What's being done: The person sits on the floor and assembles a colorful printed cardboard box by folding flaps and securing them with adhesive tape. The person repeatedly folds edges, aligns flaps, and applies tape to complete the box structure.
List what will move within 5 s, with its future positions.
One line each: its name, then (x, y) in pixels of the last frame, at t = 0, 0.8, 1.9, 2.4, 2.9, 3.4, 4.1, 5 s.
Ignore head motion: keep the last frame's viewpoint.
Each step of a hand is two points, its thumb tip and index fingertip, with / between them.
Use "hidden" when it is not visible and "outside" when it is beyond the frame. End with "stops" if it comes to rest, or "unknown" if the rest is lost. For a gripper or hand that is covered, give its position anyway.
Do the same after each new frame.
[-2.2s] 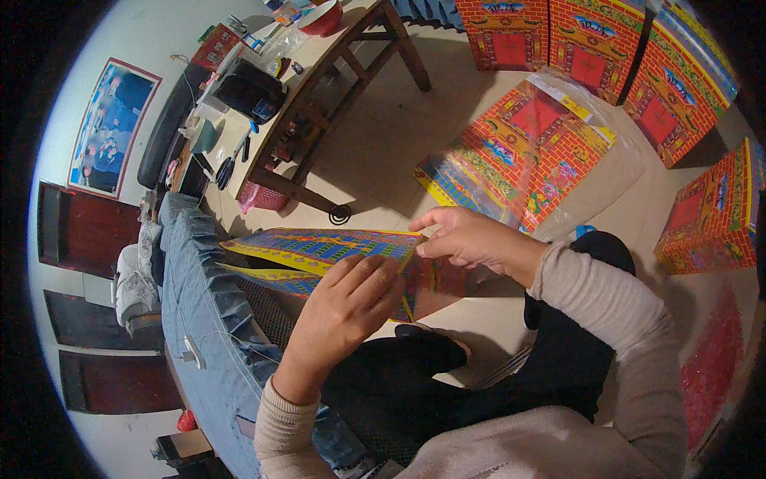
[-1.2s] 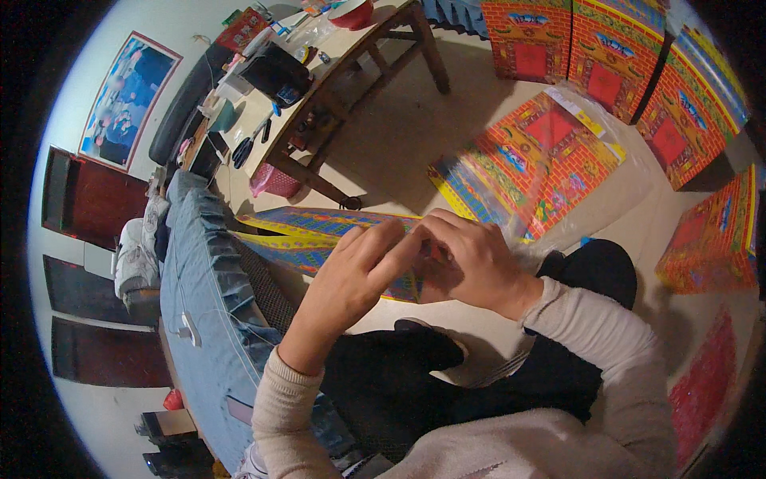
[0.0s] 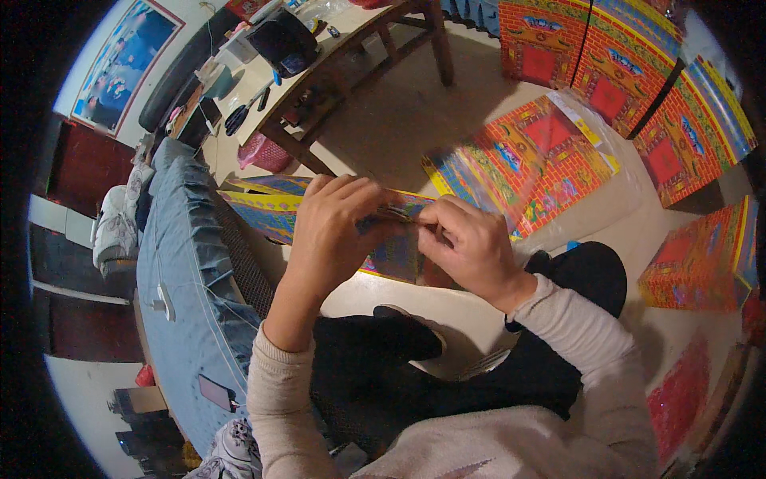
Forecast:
right hand: (423, 227)/(427, 220) (420, 273)/(429, 259) (432, 241)/(430, 221) (434, 238)/(433, 219) (438, 237)/(432, 216) (433, 236)/(428, 215) (420, 231)/(430, 210) (422, 232)/(432, 221)

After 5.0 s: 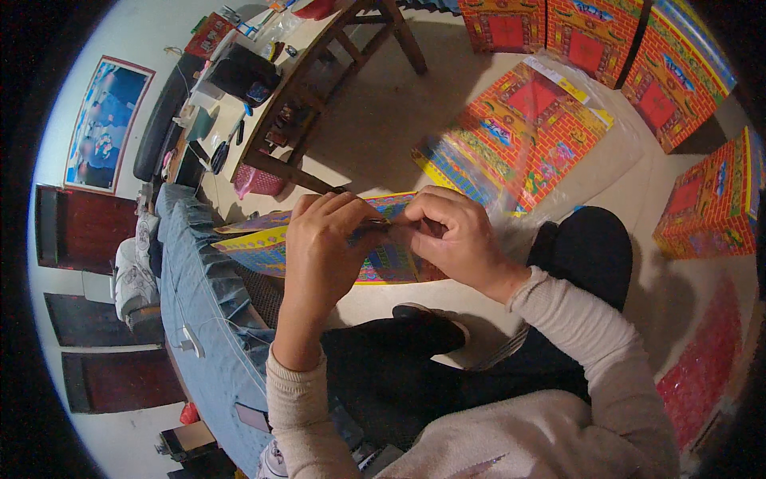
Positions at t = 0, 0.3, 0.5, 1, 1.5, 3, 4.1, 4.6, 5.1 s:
colorful printed house-shaped cardboard box: (371, 251) (377, 246) (399, 237) (399, 241) (395, 239) (391, 233) (309, 255) (306, 255) (378, 244)
left hand: (381, 237)/(371, 220) (376, 233)/(366, 220) (371, 236)/(361, 226) (337, 244)/(335, 234) (327, 251)/(324, 239) (372, 230)/(363, 219) (393, 224)/(378, 215) (387, 230)/(375, 223) (374, 237)/(368, 230)
right hand: (403, 235)/(410, 222) (413, 216)/(419, 208) (553, 162)/(547, 151) (580, 234)/(583, 229) (570, 233)/(569, 239) (594, 241)/(597, 244) (426, 262)/(435, 251) (433, 263)/(437, 252) (457, 244)/(464, 235)

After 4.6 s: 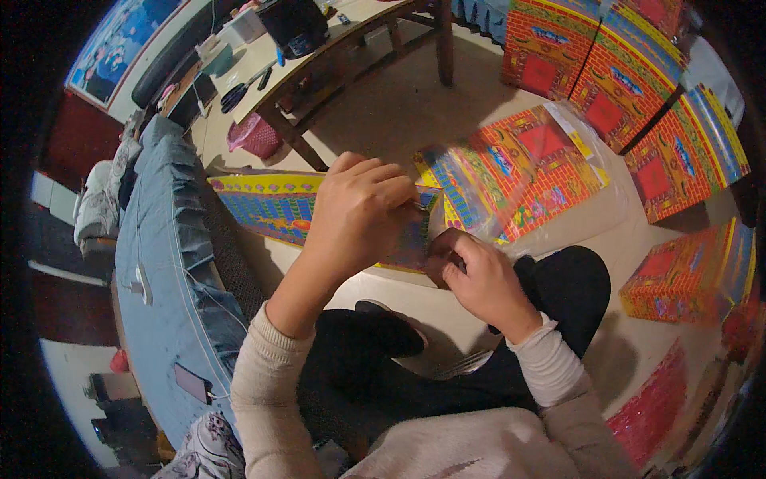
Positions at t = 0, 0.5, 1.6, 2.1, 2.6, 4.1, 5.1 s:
colorful printed house-shaped cardboard box: (314, 218) (398, 227) (408, 234) (393, 234) (396, 233) (312, 226) (396, 230)
left hand: (410, 216)/(403, 205) (395, 219)/(393, 210) (340, 227)/(350, 211) (331, 225)/(341, 206) (337, 223)/(343, 207) (414, 216)/(404, 203) (398, 217)/(396, 209)
right hand: (437, 261)/(443, 251) (469, 248)/(478, 241) (544, 276)/(542, 280) (542, 285)/(538, 291) (537, 289)/(536, 294) (436, 232)/(446, 220) (447, 221)/(448, 194)

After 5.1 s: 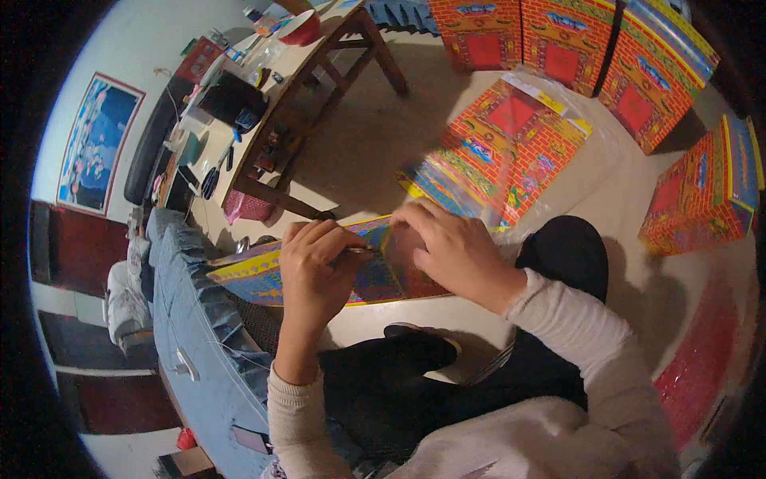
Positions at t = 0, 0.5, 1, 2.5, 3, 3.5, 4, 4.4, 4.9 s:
colorful printed house-shaped cardboard box: (365, 266) (381, 267) (393, 264) (391, 261) (387, 264) (386, 258) (369, 272) (366, 281) (371, 278)
left hand: (363, 254)/(357, 249) (342, 272)/(340, 264) (332, 282)/(332, 270) (333, 274)/(330, 262) (341, 275)/(334, 266) (356, 271)/(356, 264) (360, 268)/(361, 263) stops
right hand: (413, 240)/(404, 216) (552, 175)/(549, 175) (562, 248)/(562, 245) (564, 265)/(562, 270) (560, 269)/(567, 274) (571, 232)/(573, 237) (407, 209)/(415, 217) (380, 236)/(392, 244) (372, 246)/(406, 255)

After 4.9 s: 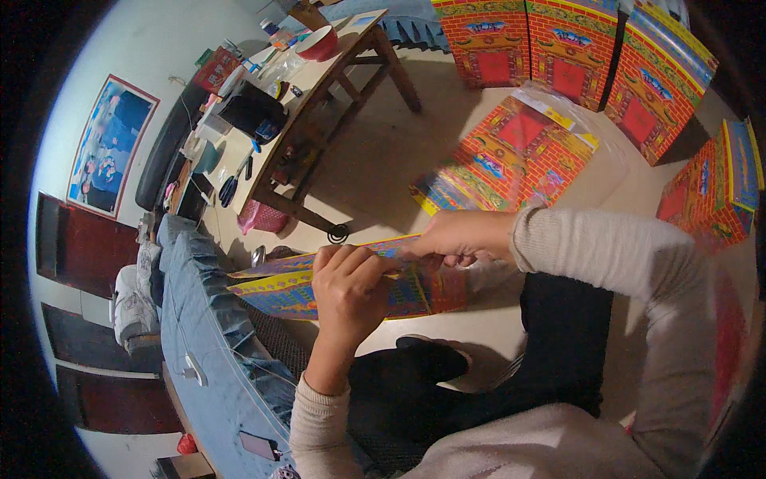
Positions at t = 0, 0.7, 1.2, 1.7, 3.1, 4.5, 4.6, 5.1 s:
colorful printed house-shaped cardboard box: (393, 285) (390, 279) (377, 290) (334, 292) (384, 263) (363, 251) (363, 246) (358, 233)
left hand: (382, 273)/(389, 269) (378, 269)/(383, 267) (388, 269)/(384, 263) (331, 282)/(321, 254) (326, 198)/(319, 200) (397, 309)/(423, 300) (398, 308)/(423, 297) (412, 309)/(430, 296)
right hand: (393, 255)/(425, 264) (427, 274)/(435, 284) (421, 260)/(400, 246) (392, 264)/(398, 251) (449, 277)/(426, 248) (449, 279)/(440, 268) (447, 282)/(441, 268) (423, 297)/(438, 263)

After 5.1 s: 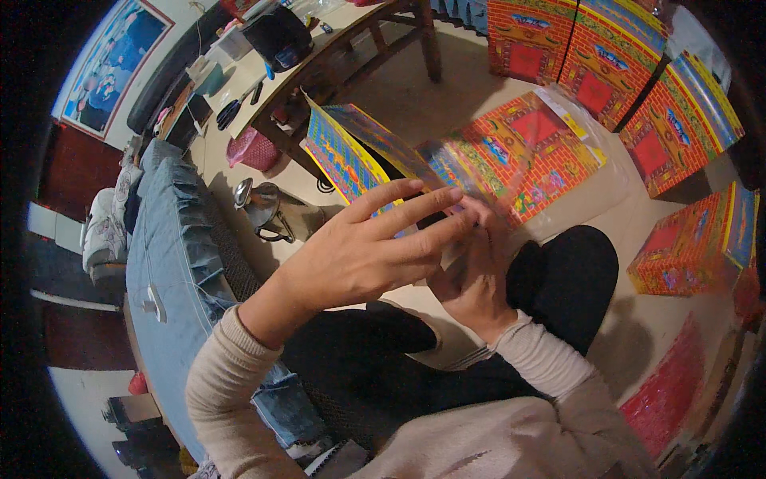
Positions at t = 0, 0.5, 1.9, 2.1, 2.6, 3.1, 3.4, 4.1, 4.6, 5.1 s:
colorful printed house-shaped cardboard box: (373, 171) (386, 167) (400, 174) (401, 174) (401, 173) (411, 167) (414, 169) (369, 155) (372, 158) (428, 187)
left hand: (417, 264)/(441, 253) (412, 260)/(437, 250) (409, 258)/(432, 243) (411, 259)/(432, 237) (414, 255)/(435, 232) (425, 236)/(445, 213) (423, 232)/(438, 216) (440, 228)/(445, 216) (442, 226)/(449, 213) (423, 230)/(431, 221)
right hand: (425, 256)/(450, 223) (431, 263)/(446, 236) (445, 259)/(448, 243) (451, 258)/(450, 242) (464, 231)/(462, 211) (469, 228)/(478, 228) (472, 238)/(472, 226) (462, 238)/(477, 231) (457, 245)/(467, 235) (470, 246)/(480, 226)

